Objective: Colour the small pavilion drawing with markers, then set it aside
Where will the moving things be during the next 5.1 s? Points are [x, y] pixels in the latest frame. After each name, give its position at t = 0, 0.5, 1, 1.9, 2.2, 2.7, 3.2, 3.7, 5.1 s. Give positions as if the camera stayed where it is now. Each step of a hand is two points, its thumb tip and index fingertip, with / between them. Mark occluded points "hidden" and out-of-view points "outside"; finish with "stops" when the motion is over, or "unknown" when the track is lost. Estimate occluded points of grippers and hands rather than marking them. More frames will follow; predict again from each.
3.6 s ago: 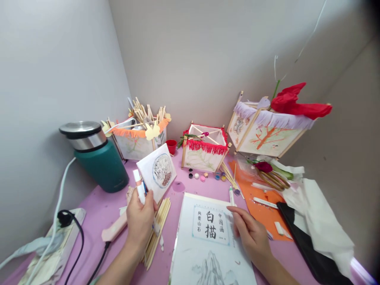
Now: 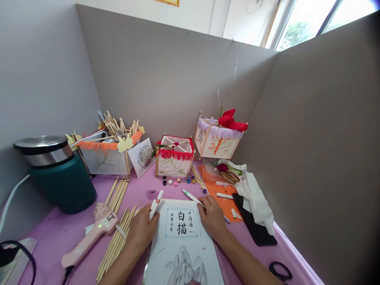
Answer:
bunch of white markers and a thin brush: [156, 205] [155, 205] [156, 205] [155, 205] [155, 205] [154, 204] [152, 203] [156, 202] [140, 216]
Chinese line-drawing book: [182, 250] [182, 250] [182, 250] [182, 250] [182, 250] [184, 265] [184, 263] [184, 259] [190, 256]
left hand: [155, 212]/[157, 211] [155, 212]/[157, 209] [155, 212]/[157, 210] [156, 212]/[157, 212] [156, 212]/[156, 213] [156, 213]/[156, 212] [157, 212]/[157, 213] [164, 210]/[162, 207] [146, 197]/[145, 217]
right hand: [200, 203]/[197, 202] [201, 162]/[201, 162] [211, 158]/[208, 161] [233, 163]/[231, 168] [225, 174]/[225, 171] [206, 214]/[204, 212] [204, 209]/[204, 205] [207, 204]/[208, 207] [227, 273]/[210, 255]

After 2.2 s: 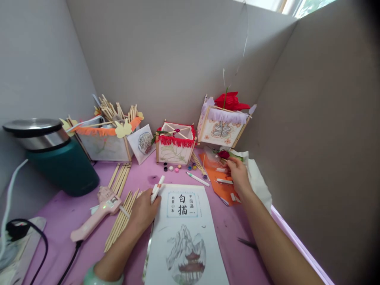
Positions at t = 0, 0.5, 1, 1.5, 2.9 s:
bunch of white markers and a thin brush: [157, 189] [156, 188] [154, 187] [157, 186] [141, 198]
Chinese line-drawing book: [185, 237] [184, 239] [184, 237] [183, 236] [193, 241]
left hand: [158, 196]/[158, 196] [157, 196]/[158, 196] [158, 195]/[158, 196] [165, 193]/[163, 190] [146, 181]/[147, 199]
right hand: [227, 160]/[226, 158] [206, 197]/[204, 195] [204, 193]/[205, 189] [207, 188]/[209, 191] [226, 248]/[210, 233]

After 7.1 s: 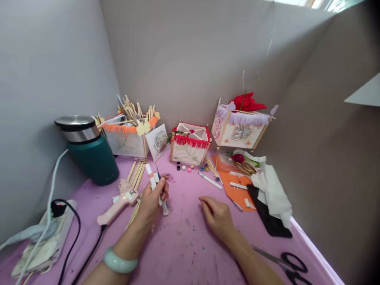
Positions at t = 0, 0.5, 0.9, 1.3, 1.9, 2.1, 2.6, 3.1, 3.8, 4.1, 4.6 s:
bunch of white markers and a thin brush: [155, 185] [169, 189] [175, 191] [187, 194] [182, 197] [183, 197] [180, 196] [177, 193] [177, 194] [180, 196] [180, 197]
left hand: [166, 179]/[168, 178] [179, 188]/[179, 185] [182, 191]/[183, 192] [184, 200]/[185, 204] [183, 201]/[182, 203] [184, 202]/[180, 205] [180, 199]/[183, 198] [178, 194]/[179, 200] [181, 194]/[177, 203] [183, 196]/[178, 205] [184, 198]/[178, 207]
right hand: [204, 204]/[198, 200] [204, 206]/[198, 203] [206, 207]/[202, 202] [211, 201]/[211, 194] [209, 198]/[212, 194] [209, 197]/[213, 192] [209, 196]/[210, 193] [209, 180]/[211, 177] [208, 184]/[209, 186] [202, 187]/[204, 187] [202, 187]/[204, 188]

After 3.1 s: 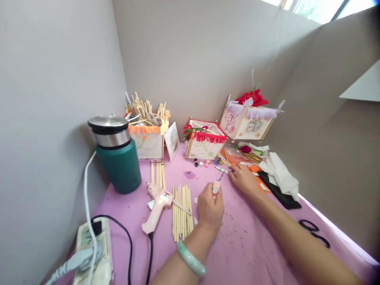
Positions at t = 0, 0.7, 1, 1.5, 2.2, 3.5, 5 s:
bunch of white markers and a thin brush: [216, 187] [216, 188] [219, 188] [220, 190] [221, 192] stops
left hand: [218, 187]/[220, 193] [222, 187]/[219, 196] [223, 189]/[220, 197] [224, 190]/[220, 199] [226, 191]/[221, 200] stops
right hand: [230, 171]/[229, 169] [231, 175]/[230, 177] [226, 179]/[226, 178] [226, 179]/[226, 179] [212, 154]/[210, 152] [202, 147]/[203, 148] [205, 147]/[205, 148]

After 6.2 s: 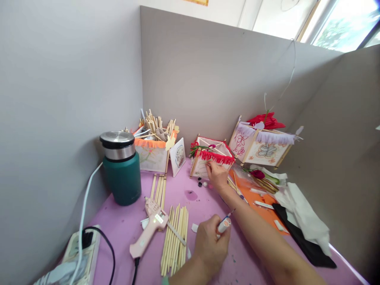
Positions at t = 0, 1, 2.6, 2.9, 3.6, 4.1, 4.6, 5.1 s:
bunch of white markers and a thin brush: [224, 225] [216, 219] [213, 218] [214, 219] [218, 222] [221, 225] [221, 223] [208, 214]
white marker with green band: hidden [233, 206] [233, 206] [233, 206] [233, 206] [233, 206] [233, 206] [226, 201]
left hand: [226, 226]/[221, 236] [226, 222]/[219, 233] [225, 223]/[218, 237] [228, 225]/[220, 240] [232, 228]/[222, 240] [233, 230]/[223, 242] [231, 226]/[227, 238] [223, 219]/[221, 220]
right hand: [208, 165]/[208, 165] outside outside unknown

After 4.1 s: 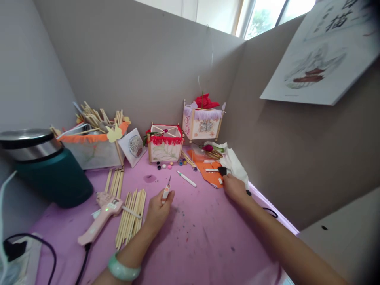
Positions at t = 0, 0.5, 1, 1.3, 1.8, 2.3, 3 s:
bunch of white markers and a thin brush: [166, 192] [165, 191] [158, 189] [167, 191] [109, 206] [92, 230] [136, 197]
pink hot glue gun: [104, 215] [104, 215] [104, 215] [104, 215] [101, 204] [88, 224] [68, 242]
left hand: [174, 193]/[168, 205] [172, 190]/[172, 201] [169, 188]/[170, 190] [170, 193]/[176, 191] [105, 214]/[101, 219] [81, 246]/[74, 256] [141, 205]/[130, 211]
right hand: [226, 180]/[224, 183] [178, 192]/[176, 196] [185, 179]/[184, 178] [186, 180]/[187, 180] stops

